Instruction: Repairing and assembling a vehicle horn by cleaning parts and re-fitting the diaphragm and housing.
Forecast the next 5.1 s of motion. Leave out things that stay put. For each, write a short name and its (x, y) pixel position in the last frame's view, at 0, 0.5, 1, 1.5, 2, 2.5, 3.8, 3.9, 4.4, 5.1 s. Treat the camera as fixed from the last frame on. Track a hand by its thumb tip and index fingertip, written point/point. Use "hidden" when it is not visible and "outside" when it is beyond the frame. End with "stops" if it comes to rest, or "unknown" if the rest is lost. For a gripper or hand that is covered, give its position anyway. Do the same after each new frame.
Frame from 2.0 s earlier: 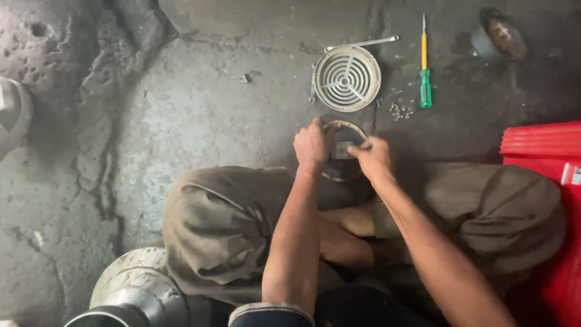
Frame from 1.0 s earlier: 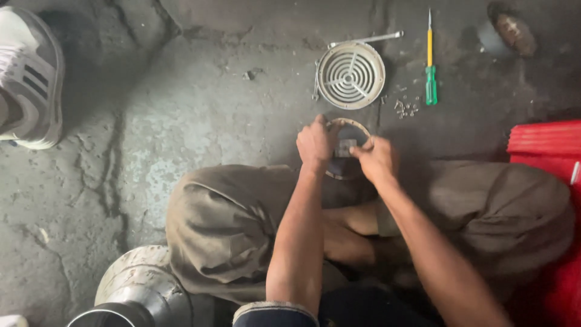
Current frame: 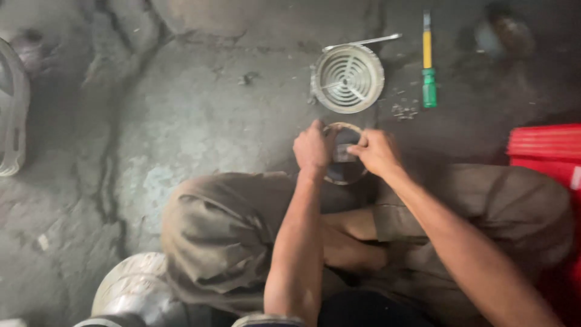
right hand: (349, 147)/(362, 148) (339, 144)/(353, 142) (347, 147)/(361, 146) (354, 159)/(369, 159) (346, 155)/(359, 156) (346, 153)/(360, 151) (343, 155)/(356, 151) (350, 157)/(364, 155) (340, 154)/(353, 151) (341, 155)/(354, 152)

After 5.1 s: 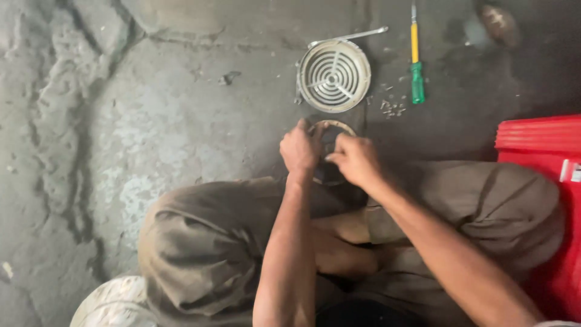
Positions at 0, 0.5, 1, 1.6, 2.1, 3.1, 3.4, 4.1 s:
small thin metal scraper: hidden hidden hidden hidden hidden (401, 155) (362, 142) (348, 151)
left hand: (328, 123)/(312, 129) (328, 124)/(312, 129) (327, 124)/(312, 130) (327, 123)/(311, 126) (327, 124)/(313, 125) (332, 124)/(332, 115) (312, 131)/(305, 126) (319, 129)/(317, 121)
right hand: (333, 157)/(345, 154) (339, 153)/(354, 153) (340, 148)/(355, 148) (343, 152)/(358, 152) (339, 144)/(353, 145) (403, 140)/(405, 144) (358, 144)/(361, 146) (343, 148)/(351, 148)

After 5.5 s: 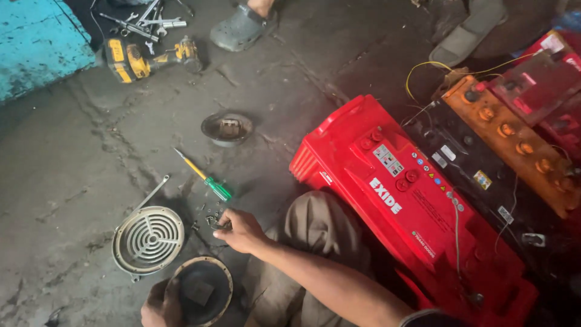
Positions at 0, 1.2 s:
round dark horn diaphragm with tan rim: (201, 291) (184, 273)
small thin metal scraper: (221, 226) (190, 217)
left hand: (176, 281)/(168, 280) outside
right hand: (216, 234)/(223, 224) (189, 240)/(184, 232)

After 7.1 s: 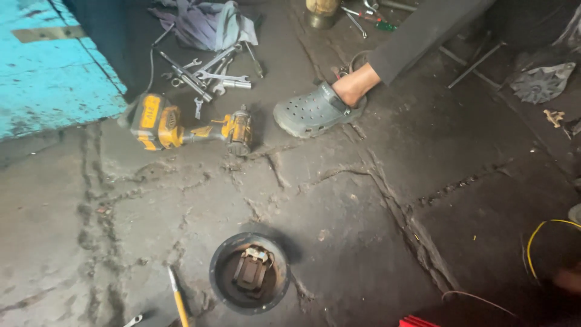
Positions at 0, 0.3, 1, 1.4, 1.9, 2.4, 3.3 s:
orange cloth rag: (569, 280) (569, 280) (413, 260) outside outside (377, 280) outside

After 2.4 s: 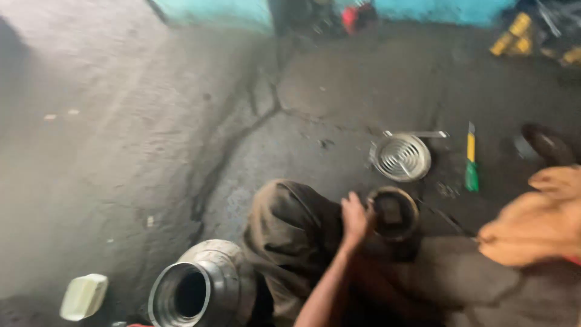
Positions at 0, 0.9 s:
round dark horn diaphragm with tan rim: (392, 213) (393, 167)
orange cloth rag: (536, 223) (432, 189)
left hand: (370, 202)/(355, 196) (375, 161)/(371, 160)
right hand: (546, 174)/(546, 165) (457, 161)/(453, 151)

